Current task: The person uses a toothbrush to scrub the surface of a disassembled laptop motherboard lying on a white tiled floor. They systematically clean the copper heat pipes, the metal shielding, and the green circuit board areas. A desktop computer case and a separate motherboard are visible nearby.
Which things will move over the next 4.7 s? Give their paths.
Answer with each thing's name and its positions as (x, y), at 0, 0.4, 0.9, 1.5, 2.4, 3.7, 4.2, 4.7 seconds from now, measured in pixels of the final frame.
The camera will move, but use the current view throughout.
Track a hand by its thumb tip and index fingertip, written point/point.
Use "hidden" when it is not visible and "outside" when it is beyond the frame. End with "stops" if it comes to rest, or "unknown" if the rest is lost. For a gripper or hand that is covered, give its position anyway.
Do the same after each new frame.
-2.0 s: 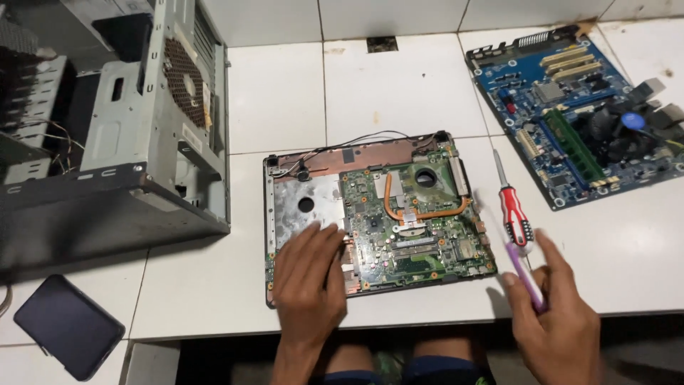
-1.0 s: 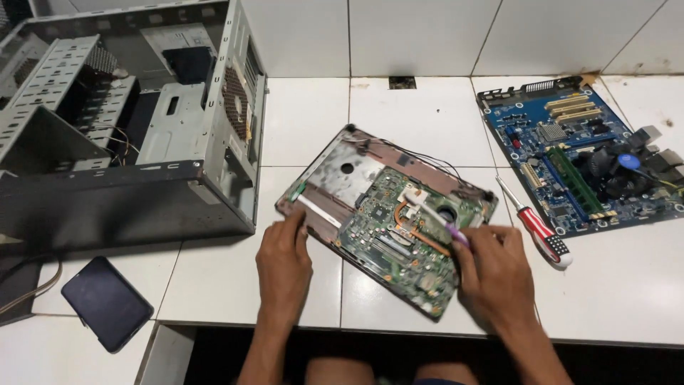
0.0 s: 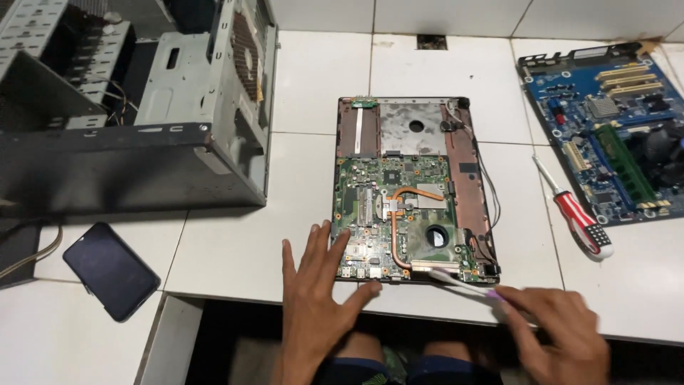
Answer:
purple and white toothbrush: (483, 291) (473, 291) (394, 288) (499, 298) (489, 297) (488, 288) (414, 299) (402, 274)
left hand: (377, 280)/(345, 230) (368, 275)/(341, 234) (363, 277)/(341, 234) (369, 274)/(344, 235) stops
right hand: (498, 307)/(495, 288) (488, 303)/(482, 286) (410, 301)/(413, 294) (525, 305)/(529, 303) (517, 311)/(512, 308) (518, 302)/(518, 296) (435, 329)/(434, 311) (409, 302)/(412, 293)

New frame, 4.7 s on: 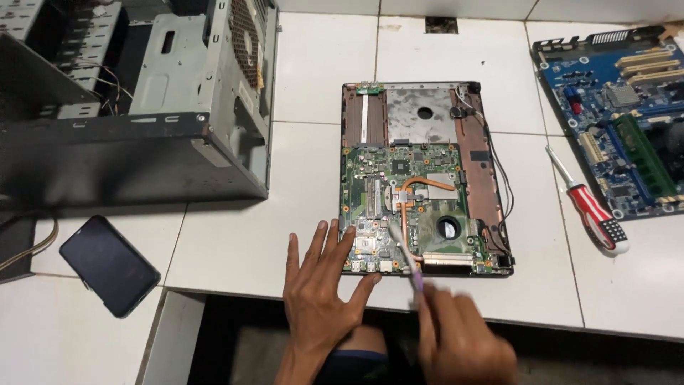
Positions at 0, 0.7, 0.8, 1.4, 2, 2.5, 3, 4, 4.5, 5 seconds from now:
purple and white toothbrush: (413, 267) (390, 272) (388, 281) (412, 243) (369, 301) (396, 284) (419, 285) (407, 272) (430, 286) (398, 269)
left hand: (379, 269)/(353, 229) (378, 270)/(351, 228) (378, 270)/(351, 228) (378, 274)/(330, 226) (376, 273)/(333, 226) (369, 274)/(337, 226) stops
right hand: (420, 296)/(423, 288) (401, 306)/(404, 296) (398, 310)/(402, 299) (454, 285)/(426, 245) (379, 334)/(387, 317) (436, 314)/(415, 284) (453, 314)/(439, 286) (455, 308)/(429, 267) (448, 329)/(442, 287) (408, 310)/(399, 271)

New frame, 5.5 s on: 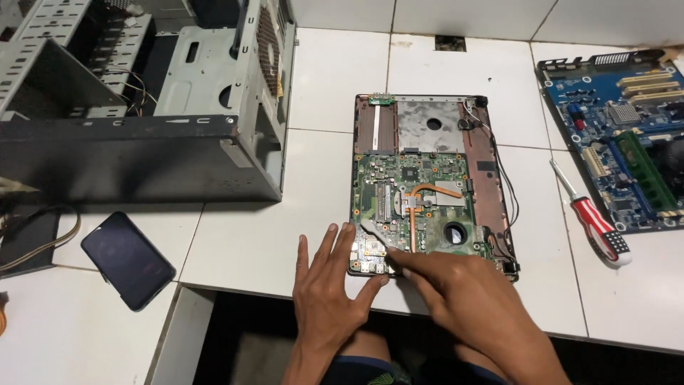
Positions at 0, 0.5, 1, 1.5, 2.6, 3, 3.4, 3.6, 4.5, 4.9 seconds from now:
purple and white toothbrush: (385, 245) (405, 242) (397, 218) (414, 261) (499, 296) (524, 278) (530, 263) (515, 255) (503, 204) (500, 222)
right hand: (416, 281)/(395, 254) (411, 286)/(403, 249) (395, 261)/(393, 228) (419, 307)/(412, 267) (544, 326)/(525, 298) (559, 313)/(536, 287) (567, 303)/(546, 265) (554, 292)/(539, 256) (524, 234)/(519, 218) (517, 244)/(516, 232)

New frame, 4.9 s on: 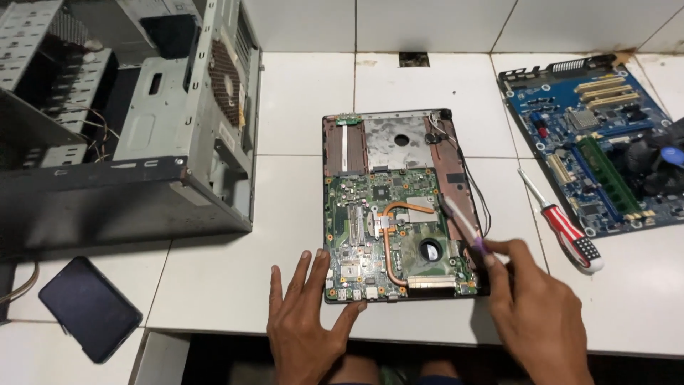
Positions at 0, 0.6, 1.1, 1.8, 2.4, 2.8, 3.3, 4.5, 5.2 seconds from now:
purple and white toothbrush: (472, 236) (459, 236) (453, 213) (414, 196) (369, 203) (357, 193) (359, 217) (466, 313) (483, 297)
left hand: (363, 298)/(324, 256) (363, 298)/(324, 256) (364, 298)/(323, 255) (365, 298)/(322, 256) (363, 298)/(322, 255) (361, 297)/(323, 255) (362, 298)/(323, 257) (388, 301)/(368, 255) (428, 290)/(429, 265)
right hand: (490, 258)/(489, 245) (470, 256)/(476, 246) (461, 245)/(460, 228) (423, 231)/(423, 213) (379, 238)/(378, 219) (371, 230)/(368, 208) (372, 254)/(366, 231) (511, 337)/(491, 318) (511, 336)/(499, 301)

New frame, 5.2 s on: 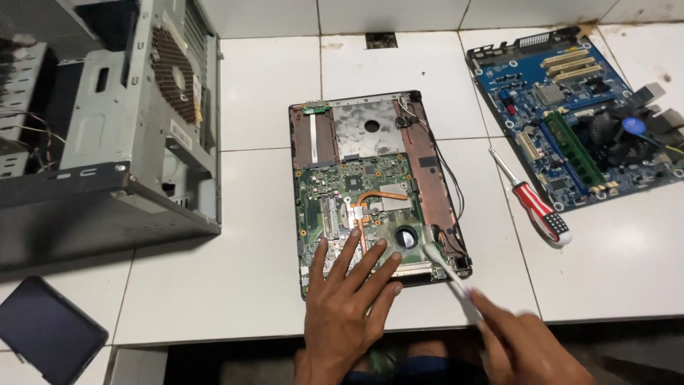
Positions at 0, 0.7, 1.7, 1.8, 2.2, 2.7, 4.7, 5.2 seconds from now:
purple and white toothbrush: (457, 283) (468, 304) (474, 281) (440, 296) (496, 256) (485, 282) (395, 272) (445, 293)
open laptop base with green motherboard: (375, 190) (379, 191) (399, 226) (395, 220) (382, 208) (387, 217) (381, 210) (379, 210)
left hand: (400, 283)/(400, 258) (402, 287)/(401, 261) (397, 323)/(389, 300) (365, 284)/(360, 254) (368, 291)/(359, 263) (336, 277)/(306, 235) (322, 271)/(301, 225) (322, 269)/(302, 224)
right hand: (486, 319)/(473, 286) (486, 348)/(476, 314) (428, 330)/(469, 287) (405, 350)/(450, 292) (469, 292)/(506, 257) (501, 314)/(491, 281) (431, 319)/(406, 293) (451, 311)/(431, 355)

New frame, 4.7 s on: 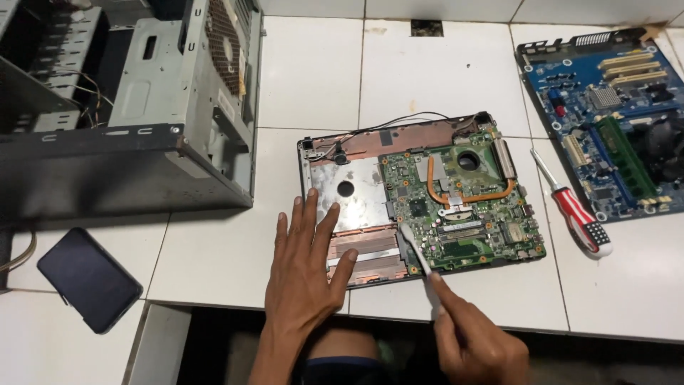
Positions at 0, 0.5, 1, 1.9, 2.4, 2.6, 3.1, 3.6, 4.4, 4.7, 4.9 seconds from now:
purple and white toothbrush: (423, 263) (465, 292) (451, 271) (431, 230) (427, 200) (427, 185) (425, 168) (426, 159) (405, 206) (411, 244) (417, 265)
right hand: (456, 314)/(434, 285) (470, 311)/(444, 351) (483, 325)/(458, 288) (447, 279)/(438, 248) (437, 250)/(433, 218) (435, 231)/(433, 204) (438, 199)/(436, 178) (436, 196)/(433, 176) (413, 250)/(410, 218) (423, 297)/(417, 260) (433, 308)/(424, 273)

